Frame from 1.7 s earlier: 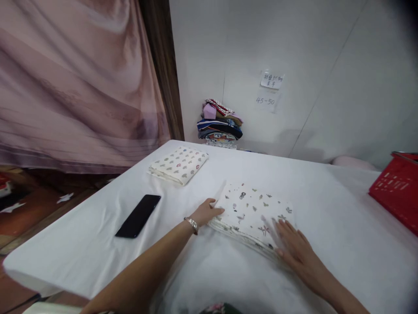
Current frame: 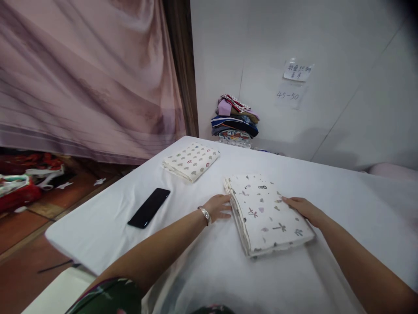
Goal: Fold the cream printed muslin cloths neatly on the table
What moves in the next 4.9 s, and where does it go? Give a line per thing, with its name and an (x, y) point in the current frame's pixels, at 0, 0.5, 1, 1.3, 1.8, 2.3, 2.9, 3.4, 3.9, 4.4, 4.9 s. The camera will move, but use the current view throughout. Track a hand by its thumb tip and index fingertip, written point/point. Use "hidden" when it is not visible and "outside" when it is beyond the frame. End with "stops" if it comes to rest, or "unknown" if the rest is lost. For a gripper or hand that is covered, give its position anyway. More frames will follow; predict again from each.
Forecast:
left hand: (233, 192)/(230, 195) (238, 204)/(224, 192) (229, 190)/(228, 187) (229, 189)/(230, 189) (229, 186)/(229, 182) (225, 177)/(228, 179) (224, 177)/(227, 175) (221, 180)/(225, 179) (224, 181)/(227, 181) (223, 182)/(225, 183) (233, 189)/(236, 191)
right hand: (283, 197)/(283, 204) (279, 202)/(283, 199) (241, 216)/(244, 216) (243, 214)/(245, 217) (247, 214)/(247, 219) (243, 215)/(243, 220) (239, 218)/(241, 221) (242, 231)/(240, 225) (245, 228)/(240, 224) (244, 230)/(238, 225) (241, 233)/(238, 231)

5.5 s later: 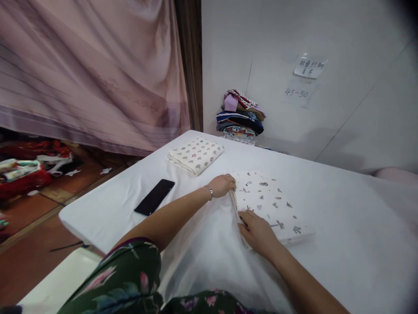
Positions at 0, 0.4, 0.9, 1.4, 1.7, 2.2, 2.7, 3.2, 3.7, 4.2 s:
cream muslin cloth with plant print: (268, 205) (268, 206) (266, 204) (268, 205) (267, 202) (261, 209) (264, 208) (267, 209) (271, 211) (262, 212)
left hand: (232, 187)/(236, 192) (233, 187)/(234, 190) (233, 187)/(235, 188) (241, 196)/(245, 189) (249, 196)/(247, 184) (246, 200)/(242, 186) (241, 193)/(236, 194) (245, 191)/(241, 197) (246, 194)/(243, 196) (245, 197)/(241, 198)
right hand: (243, 224)/(238, 220) (243, 224)/(240, 220) (243, 223)/(241, 223) (241, 238)/(240, 236) (257, 231)/(252, 216) (268, 219)/(265, 206) (281, 198)/(285, 195) (282, 199)/(283, 197) (286, 200)/(285, 197) (267, 214)/(267, 197)

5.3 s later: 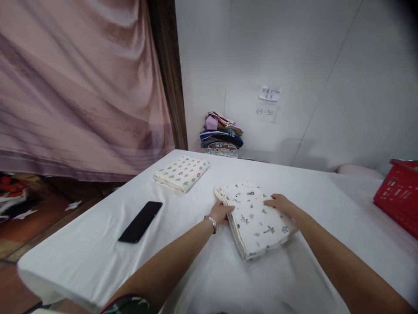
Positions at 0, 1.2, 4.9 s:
cream muslin cloth with plant print: (255, 217) (285, 213) hidden
left hand: (236, 206)/(228, 203) (286, 202)/(276, 196) (188, 169)/(188, 166)
right hand: (265, 201)/(269, 201) (276, 218)/(285, 202) (231, 231)/(225, 231)

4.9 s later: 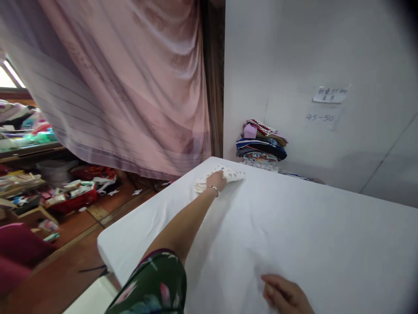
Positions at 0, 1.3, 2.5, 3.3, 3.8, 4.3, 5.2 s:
cream muslin cloth with mushroom print: (221, 178) (317, 267) outside outside outside (351, 257) (355, 272)
left hand: (225, 180)/(225, 176) outside/(384, 292) (371, 234)/(362, 203) (294, 255)/(288, 260) (230, 292)/(246, 284) (292, 147)/(289, 145) (277, 228)/(273, 232)
right hand: (275, 277)/(266, 271) (374, 247)/(363, 235) outside outside/(332, 313) outside outside outside

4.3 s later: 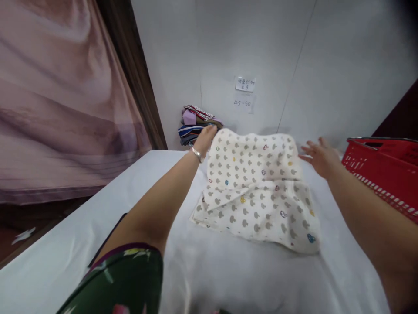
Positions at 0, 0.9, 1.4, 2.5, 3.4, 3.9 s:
cream muslin cloth with mushroom print: (256, 190) (256, 199) (254, 200) (228, 209) (231, 206) (240, 224)
left hand: (216, 127)/(215, 126) (219, 194)/(217, 198) (250, 234)/(248, 234) unknown
right hand: (308, 144)/(301, 142) (312, 206)/(313, 211) (309, 205)/(317, 212) (277, 248)/(265, 228) (301, 197)/(299, 199) (251, 190)/(233, 200)

